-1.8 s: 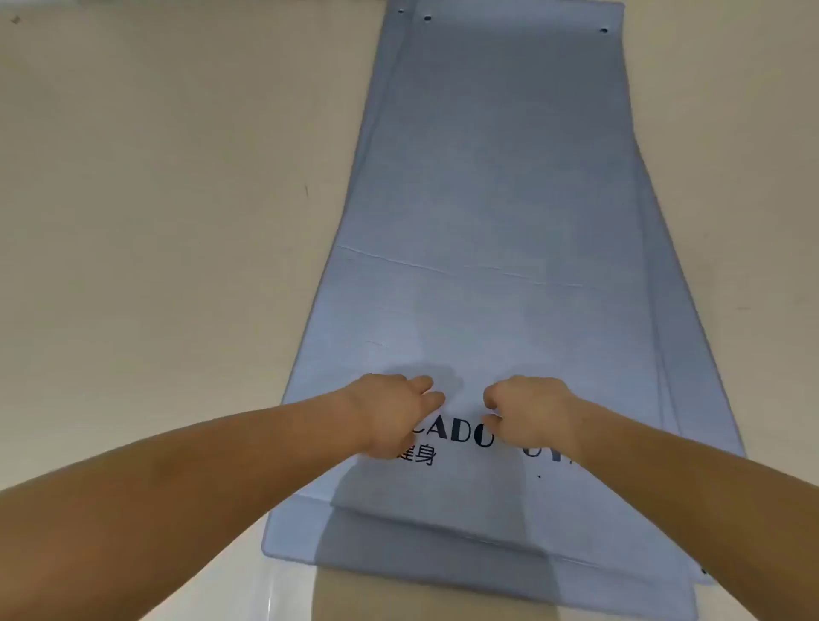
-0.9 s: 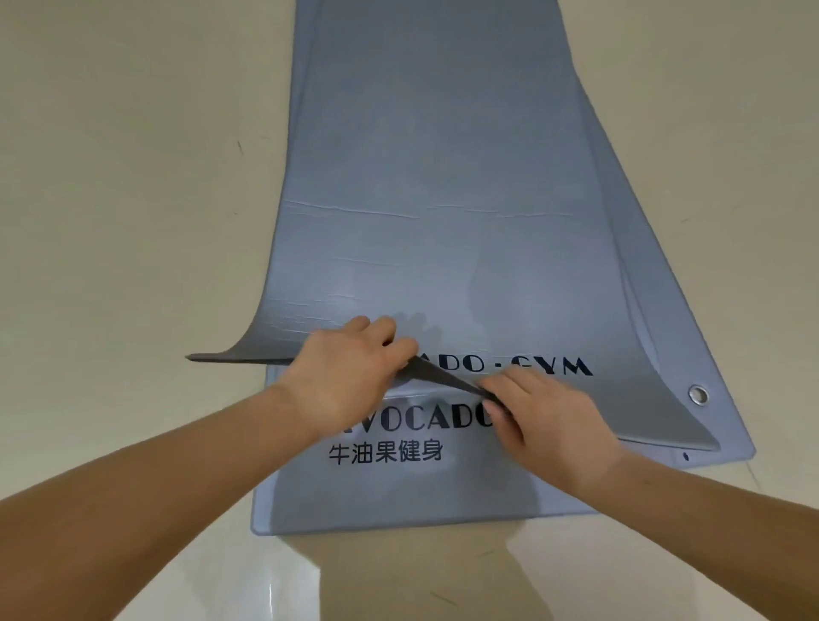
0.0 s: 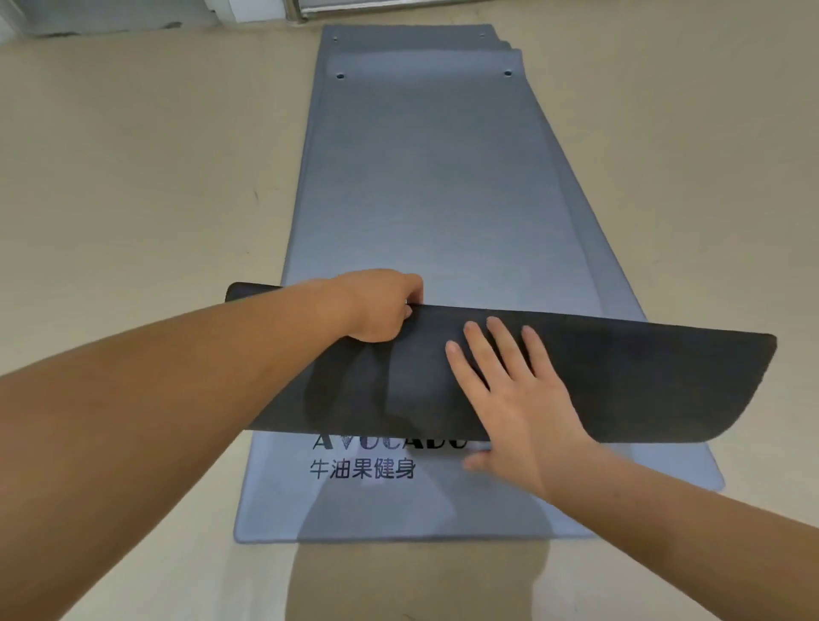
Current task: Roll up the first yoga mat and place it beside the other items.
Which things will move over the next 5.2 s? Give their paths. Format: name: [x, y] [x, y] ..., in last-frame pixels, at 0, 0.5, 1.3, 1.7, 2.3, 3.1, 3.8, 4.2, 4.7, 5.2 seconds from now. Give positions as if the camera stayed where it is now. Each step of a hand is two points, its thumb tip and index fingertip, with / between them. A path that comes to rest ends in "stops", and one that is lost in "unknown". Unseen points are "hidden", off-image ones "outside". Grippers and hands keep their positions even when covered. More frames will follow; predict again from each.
grey-blue yoga mat with black underside: [448, 262] [440, 269] [440, 300] [443, 302] [439, 293] [449, 332] [449, 311] [446, 309] [442, 317] [444, 307]
left hand: [408, 307]/[413, 300] [389, 426]/[422, 314] [374, 475]/[417, 417] [376, 411]/[385, 333] [378, 433]/[385, 341] [373, 453]/[405, 403] [384, 445]/[406, 342] [386, 413]/[412, 352] [387, 363]/[384, 307] [376, 409]/[388, 318]
right hand: [466, 456]/[463, 341] [459, 422]/[464, 319] [508, 476]/[472, 407] [471, 400]/[459, 351] [480, 430]/[465, 325] [495, 464]/[473, 376] [459, 367]/[463, 313] [482, 416]/[470, 331] [461, 323]/[464, 308] [463, 418]/[452, 301]

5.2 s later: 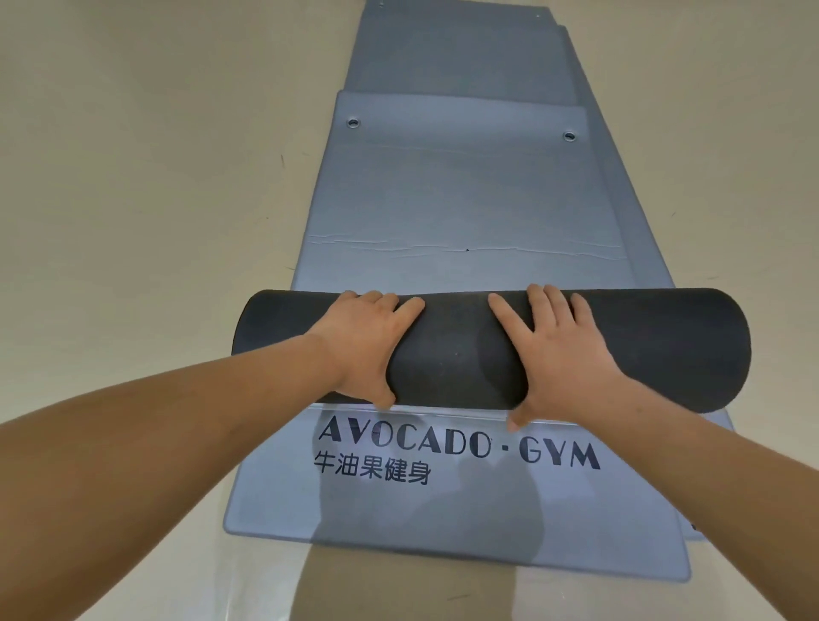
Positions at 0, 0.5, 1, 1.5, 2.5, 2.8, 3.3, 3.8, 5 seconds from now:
grey-blue yoga mat with black underside: [473, 301] [476, 386] [469, 352] [479, 322] [474, 350] [475, 343] [488, 348] [472, 351] [446, 303]
left hand: [400, 404]/[421, 304] [385, 473]/[422, 399] [414, 370]/[406, 321] [396, 413]/[418, 292] [409, 379]/[395, 298] [371, 438]/[386, 307] [378, 420]/[396, 329] [376, 368]/[356, 311] [369, 384]/[362, 333]
right hand: [499, 427]/[497, 292] [543, 505]/[488, 373] [485, 406]/[474, 319] [480, 414]/[487, 288] [475, 401]/[466, 298] [460, 371]/[450, 285] [470, 439]/[456, 303] [438, 367]/[420, 286] [427, 342]/[452, 270]

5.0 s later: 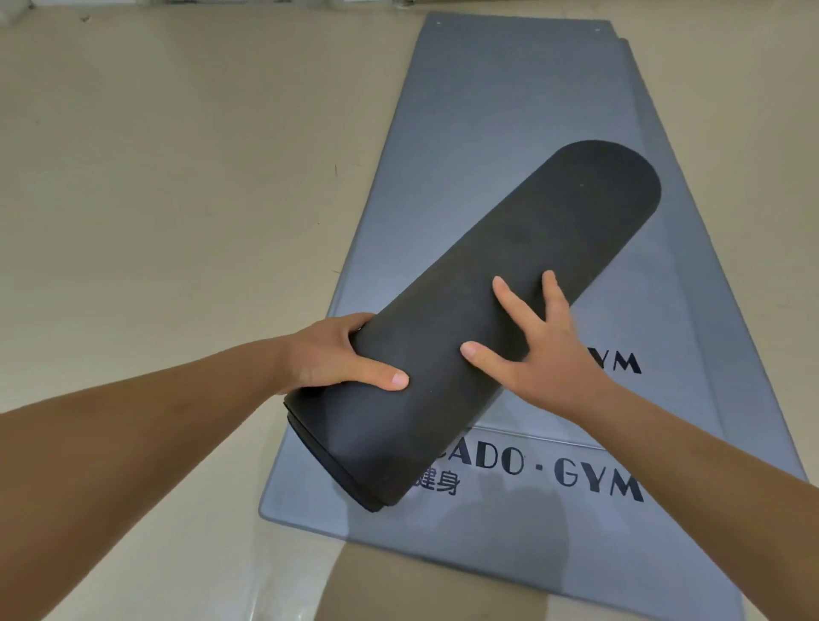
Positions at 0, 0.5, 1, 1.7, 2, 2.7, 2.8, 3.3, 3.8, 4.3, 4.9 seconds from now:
grey-blue yoga mat with black underside: [486, 314] [428, 317] [416, 315] [193, 295] [108, 288] [112, 307] [107, 315] outside outside outside outside
left hand: [406, 388]/[401, 338] [380, 417]/[346, 371] [433, 449]/[394, 356] [175, 407]/[162, 377] [118, 418]/[115, 370] [137, 478]/[129, 431] [125, 494]/[121, 451] [13, 466]/outside outside outside outside
right hand: [466, 351]/[494, 282] [400, 354]/[412, 284] [433, 329]/[456, 290] [226, 364]/[243, 306] [108, 353]/[134, 293] [136, 385]/[182, 341] [127, 381]/[200, 321] outside/[34, 328] outside outside outside

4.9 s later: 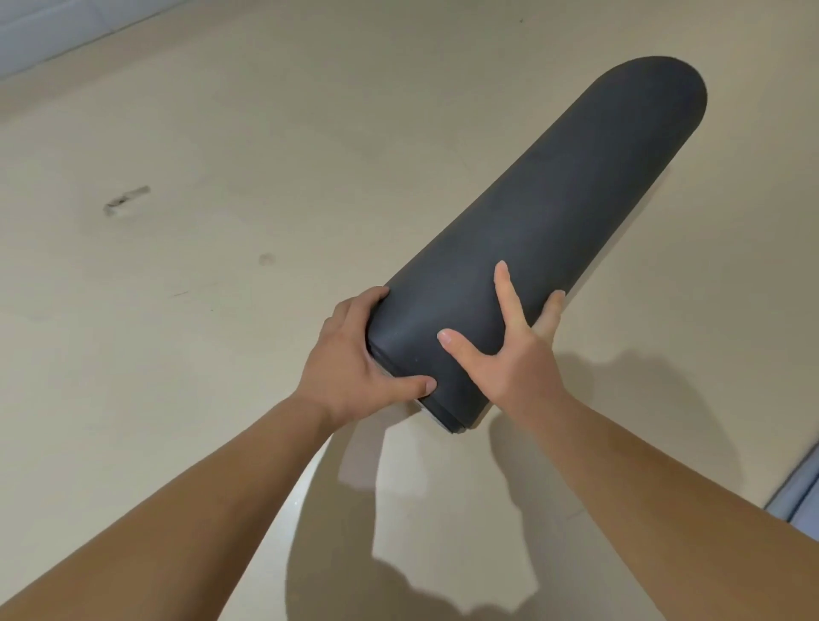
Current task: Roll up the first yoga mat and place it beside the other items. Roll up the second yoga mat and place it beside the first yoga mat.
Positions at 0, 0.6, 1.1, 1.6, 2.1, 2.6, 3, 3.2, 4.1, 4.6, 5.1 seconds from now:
grey-blue yoga mat with black underside: [537, 230] [447, 236] [370, 205] [385, 215] [377, 212] [461, 265] hidden hidden hidden hidden hidden
grey-blue yoga mat with black underside: [806, 510] [806, 510] [806, 510] [806, 510] [806, 510] [806, 510] [806, 510] [806, 510] outside outside outside
left hand: [432, 387]/[392, 291] [372, 378]/[324, 307] [326, 365]/[275, 311] [336, 362]/[290, 313] [299, 332]/[274, 306] [719, 519]/[718, 486] outside outside outside outside outside
right hand: [436, 337]/[505, 260] [389, 346]/[469, 267] [323, 332]/[355, 265] [345, 332]/[373, 269] [375, 317]/[386, 280] [801, 533]/[779, 496] outside outside outside outside outside

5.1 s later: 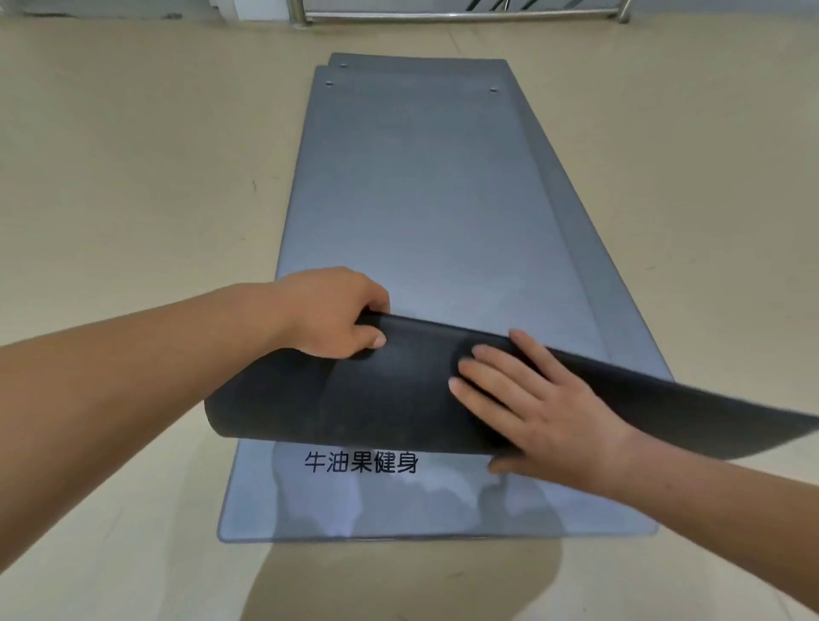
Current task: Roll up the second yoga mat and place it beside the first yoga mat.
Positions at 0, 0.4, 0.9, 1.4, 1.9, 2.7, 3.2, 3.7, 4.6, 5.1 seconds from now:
grey-blue yoga mat with black underside: [435, 275] [438, 265] [430, 264] [434, 332] [433, 310] [428, 313] [431, 315] [430, 298] [434, 338] [434, 316]
left hand: [382, 334]/[379, 324] [380, 421]/[393, 303] [377, 425]/[404, 311] [368, 510]/[420, 426] [389, 387]/[379, 332] [353, 435]/[379, 367] [360, 375]/[360, 314] [356, 408]/[376, 313] [360, 341]/[347, 289] [361, 426]/[370, 298]
right hand: [504, 464]/[469, 372] [487, 419]/[450, 315] [489, 425]/[453, 317] [547, 509]/[470, 413] [495, 378]/[472, 312] [495, 437]/[456, 353] [475, 472]/[448, 330] [467, 395]/[429, 291] [481, 440]/[425, 307] [448, 367]/[421, 276]

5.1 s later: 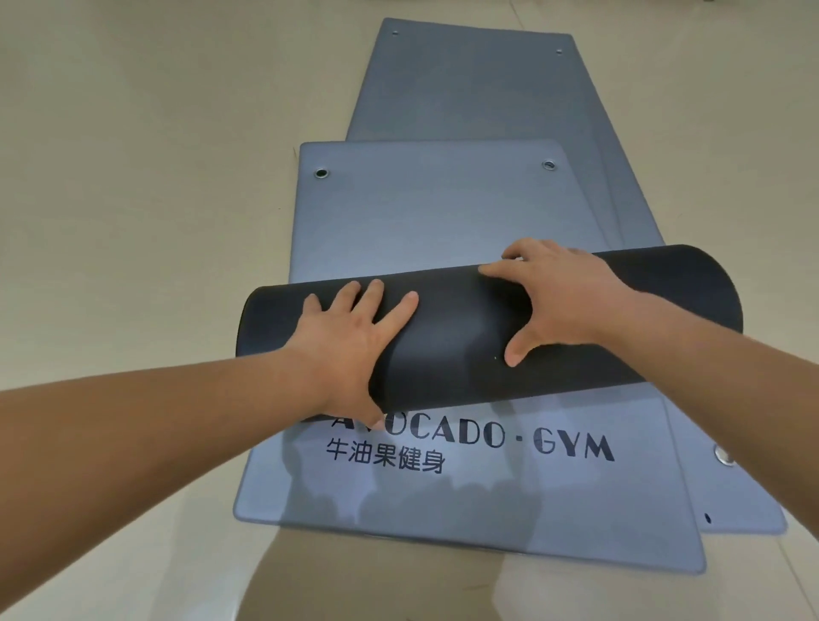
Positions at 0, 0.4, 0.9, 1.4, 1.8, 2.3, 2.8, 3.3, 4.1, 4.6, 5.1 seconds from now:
grey-blue yoga mat with black underside: [467, 307] [473, 301] [473, 368] [469, 321] [460, 306] [468, 307] [450, 343] [424, 296] [352, 274] [278, 246] [213, 232]
left hand: [391, 421]/[414, 283] [394, 383]/[416, 280] [367, 412]/[405, 349] [382, 368]/[367, 308] [368, 416]/[380, 277] [357, 396]/[388, 276] [333, 377]/[337, 281] [313, 408]/[317, 281] [307, 370]/[274, 311] [214, 334]/[215, 275] [130, 414]/[123, 332]
right hand: [495, 368]/[472, 264] [503, 392]/[477, 270] [510, 432]/[458, 325] [473, 290]/[454, 279] [456, 382]/[434, 254] [479, 380]/[437, 260] [454, 390]/[439, 271] [392, 271]/[405, 222] [358, 268]/[394, 217] [246, 264]/[269, 216] [148, 299]/[201, 227]

